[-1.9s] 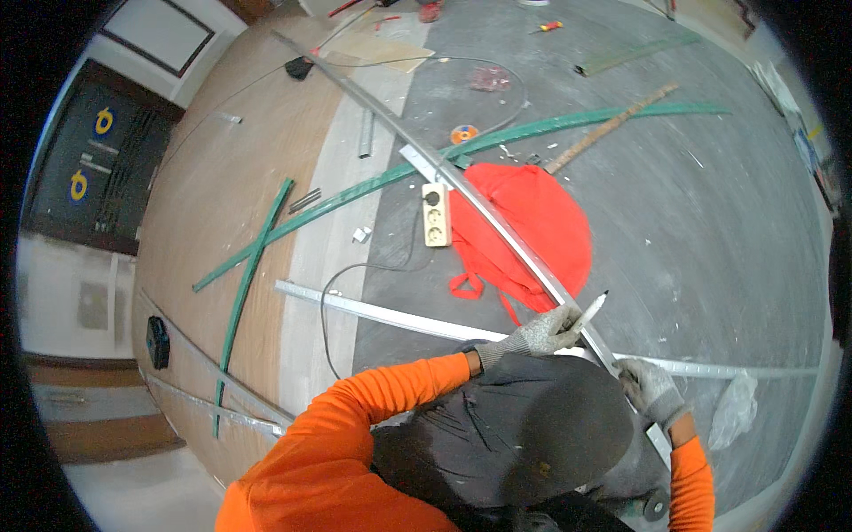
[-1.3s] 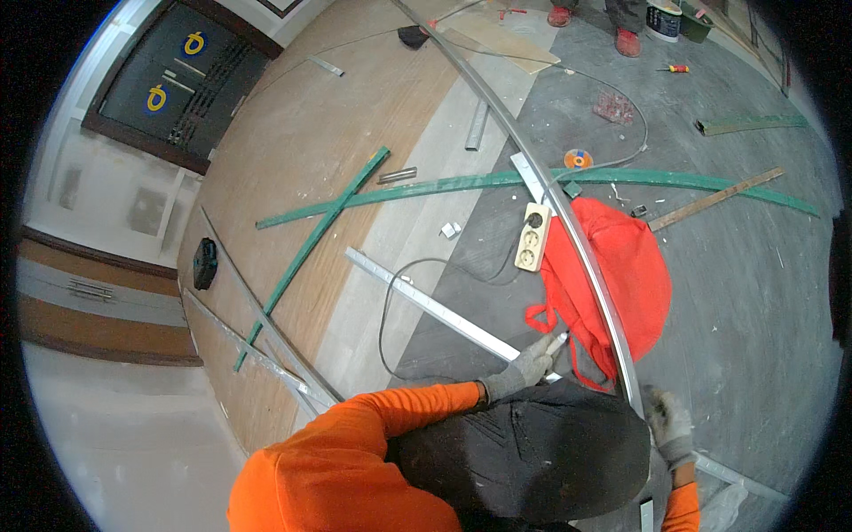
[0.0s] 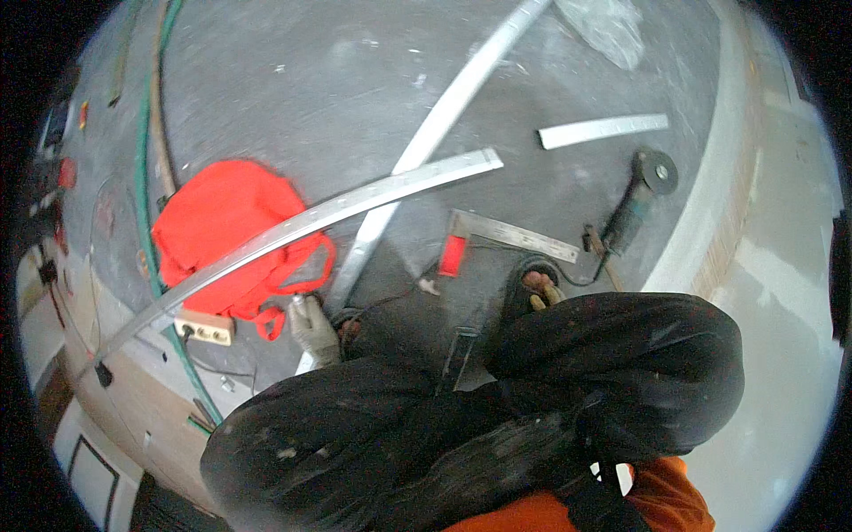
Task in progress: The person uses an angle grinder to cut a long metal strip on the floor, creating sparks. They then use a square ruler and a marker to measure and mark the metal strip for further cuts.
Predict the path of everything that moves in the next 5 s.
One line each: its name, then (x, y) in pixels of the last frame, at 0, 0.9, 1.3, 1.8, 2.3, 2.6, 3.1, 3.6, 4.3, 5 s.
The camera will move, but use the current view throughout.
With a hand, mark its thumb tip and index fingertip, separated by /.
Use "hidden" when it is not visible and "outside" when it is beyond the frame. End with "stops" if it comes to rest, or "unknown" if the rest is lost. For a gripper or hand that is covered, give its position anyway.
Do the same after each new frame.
long silver metal strip: (246, 253) (246, 253) (246, 253) (246, 253) (246, 253) (246, 253) (181, 278) (201, 291) (178, 308) (128, 300)
white marker pen: (301, 309) (314, 278) (274, 198) (264, 211) (297, 235) (363, 208) (425, 171) (447, 183) (553, 201) hidden
black marker cap: hidden hidden (408, 120) (260, 152) (308, 212) hidden hidden hidden hidden hidden
left hand: (308, 297)/(311, 303) (322, 278)/(315, 271) (280, 233)/(273, 214) (270, 240)/(260, 213) (317, 256)/(301, 233) (360, 239)/(336, 230) (399, 209)/(381, 178) (380, 218)/(370, 189) (203, 338)/(219, 334) (45, 330)/(64, 342)
right hand: (534, 308)/(536, 286) (561, 224)/(564, 207) (425, 121)/(411, 97) (275, 157)/(258, 136) (314, 209)/(313, 194) (376, 185)/(381, 194) (450, 160)/(439, 145) (468, 198)/(446, 157) (593, 226)/(564, 161) unknown

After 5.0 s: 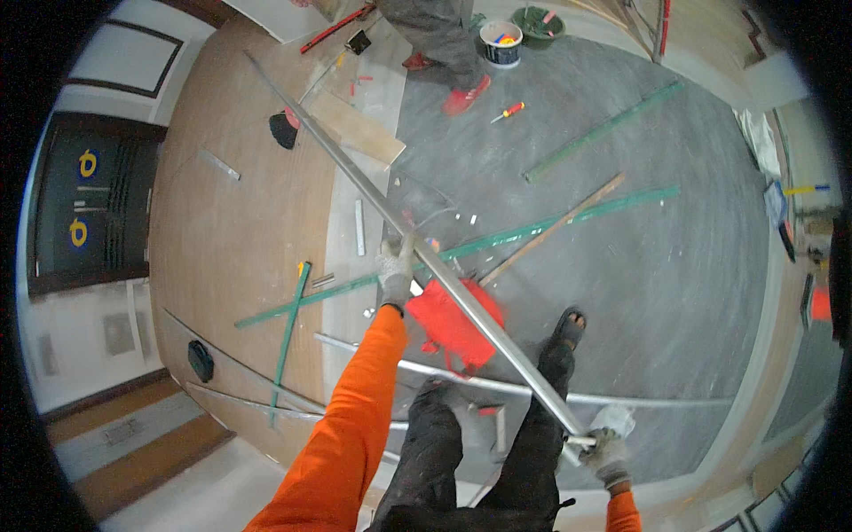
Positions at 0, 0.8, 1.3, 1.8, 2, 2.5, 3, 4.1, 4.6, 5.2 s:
long silver metal strip: (393, 217) (479, 197) (484, 179) (468, 185) (480, 176) (496, 193) (530, 210) (728, 339) (789, 388) (797, 352)
white marker pen: (582, 440) (619, 361) (644, 337) (745, 304) (736, 259) (746, 243) (721, 197) (605, 179) (671, 246) (654, 219)
left hand: (407, 239)/(392, 239) (499, 268)/(498, 273) (561, 266)/(563, 272) (558, 278)/(553, 280) (564, 277)/(558, 278) (591, 295)/(587, 304) (630, 300)/(623, 311) (763, 401)/(756, 419) unknown
right hand: (580, 454)/(589, 437) (629, 368)/(629, 360) (642, 346)/(649, 336) (748, 311)/(747, 307) (743, 264)/(736, 255) (751, 250)/(744, 243) (729, 208)/(729, 207) (607, 211)/(606, 220) (666, 258)/(671, 279) (654, 244)/(663, 264)

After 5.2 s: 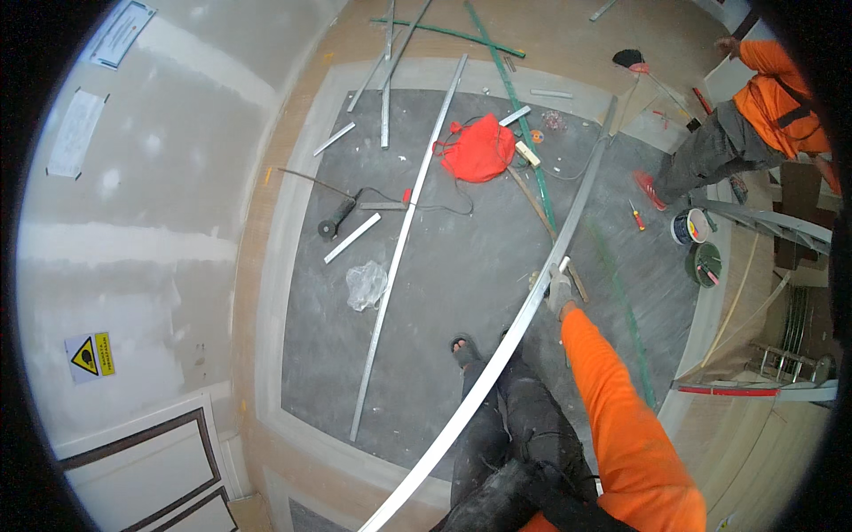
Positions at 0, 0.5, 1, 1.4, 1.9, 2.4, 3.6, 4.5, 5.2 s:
long silver metal strip: (446, 439) (454, 424) (445, 420) (442, 414) (440, 392) (425, 371) (413, 327) (429, 289) (416, 341)
white marker pen: (563, 266) (529, 319) (514, 311) (507, 298) (477, 254) (448, 284) (386, 208) (474, 245) (473, 258)
steel square ruler with red handle: (393, 205) (393, 205) (393, 205) (393, 205) (393, 205) (393, 205) (374, 207) (461, 247) (447, 289)
left hand: outside (418, 484)/(411, 473) (428, 459)/(423, 455) (421, 453)/(413, 446) (416, 448)/(414, 443) (401, 443)/(393, 438) (365, 315)/(360, 309) (433, 301)/(423, 296) (448, 274)/(450, 278)
right hand: (544, 268)/(528, 278) (511, 320)/(500, 325) (502, 308)/(495, 314) (489, 301)/(498, 295) (471, 259)/(479, 266) (442, 291)/(448, 296) (391, 209)/(386, 201) (469, 251)/(467, 258) (467, 267)/(465, 275)

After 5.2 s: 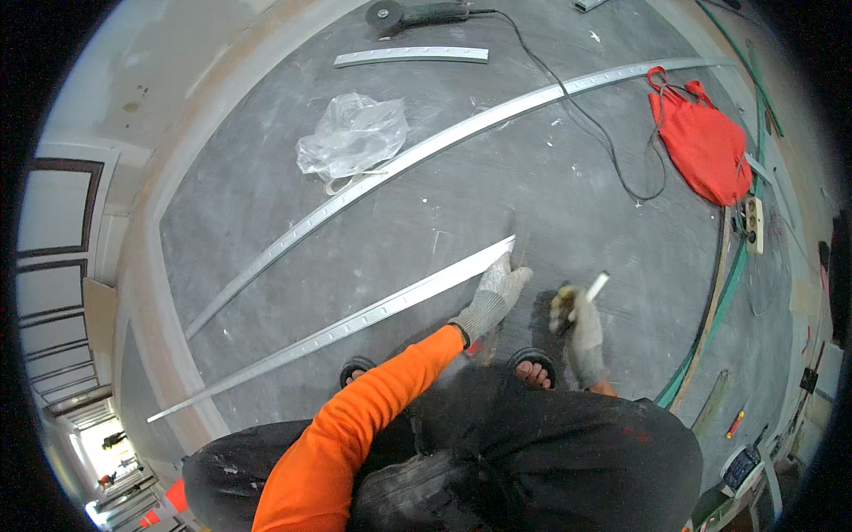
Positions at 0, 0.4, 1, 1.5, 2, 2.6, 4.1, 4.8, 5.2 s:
white marker pen: (596, 286) (590, 248) (586, 252) (577, 259) (573, 283) (610, 259) (549, 229) (553, 251) (550, 257)
black marker cap: hidden hidden (536, 269) (538, 272) hidden hidden (599, 255) stops
steel square ruler with red handle: (503, 286) (535, 313) (539, 293) (515, 288) (534, 283) (513, 306) (451, 280) stops
left hand: (530, 264)/(523, 272) (538, 287)/(545, 309) (529, 269)/(533, 287) (522, 263)/(519, 291) (523, 267)/(525, 299) (555, 307)/(520, 282) (483, 279)/(463, 248) (491, 279)/(482, 250) (487, 284)/(480, 254)
right hand: (575, 290)/(554, 295) (575, 246)/(556, 265) (563, 254)/(546, 264) (565, 251)/(547, 266) (555, 274)/(556, 260) (600, 256)/(605, 242) (526, 227)/(527, 216) (531, 245)/(533, 231) (528, 250)/(531, 237)

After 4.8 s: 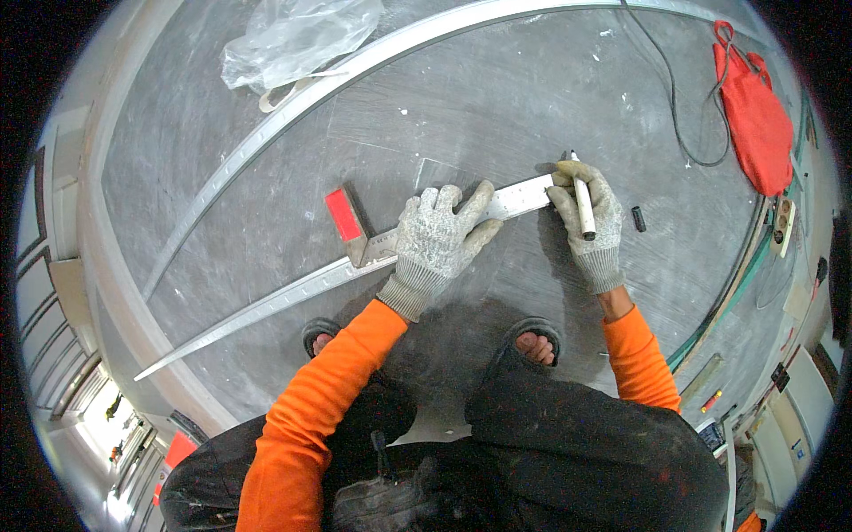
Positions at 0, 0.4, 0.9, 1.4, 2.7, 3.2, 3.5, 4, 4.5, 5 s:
white marker pen: (583, 202) (577, 209) (576, 213) (574, 212) (574, 212) (571, 210) (571, 210) (593, 161) (557, 141) (552, 142)
right hand: (554, 188)/(558, 168) (549, 193)/(554, 176) (548, 199)/(553, 180) (548, 196)/(552, 180) (552, 199)/(551, 181) (547, 201)/(548, 180) (546, 201)/(547, 180) (560, 168)/(558, 157) (530, 162)/(534, 161) (526, 164)/(531, 160)

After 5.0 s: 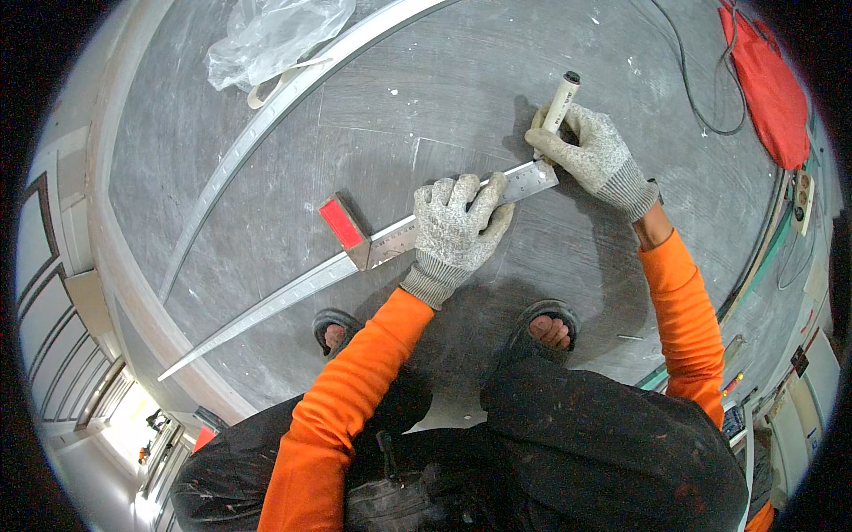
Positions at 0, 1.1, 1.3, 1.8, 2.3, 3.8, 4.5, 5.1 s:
white marker pen: (556, 112) (557, 111) (563, 107) (596, 195) (585, 202) (594, 195) (618, 189) (593, 201)
steel square ruler with red handle: (446, 218) (446, 218) (446, 217) (449, 213) (450, 213) (419, 158) (507, 129) (500, 138)
left hand: (504, 209)/(501, 175) (505, 209)/(501, 175) (504, 210)/(501, 175) (504, 208)/(501, 174) (491, 212)/(488, 176) (399, 75)/(398, 57) (509, 136)/(496, 128) (508, 146)/(496, 142)
right hand: (529, 136)/(536, 133) (529, 136)/(537, 133) (534, 129)/(537, 126) (569, 174)/(570, 153) (558, 180)/(564, 163) (557, 201)/(559, 171) (590, 182)/(593, 161) (573, 213)/(571, 176)

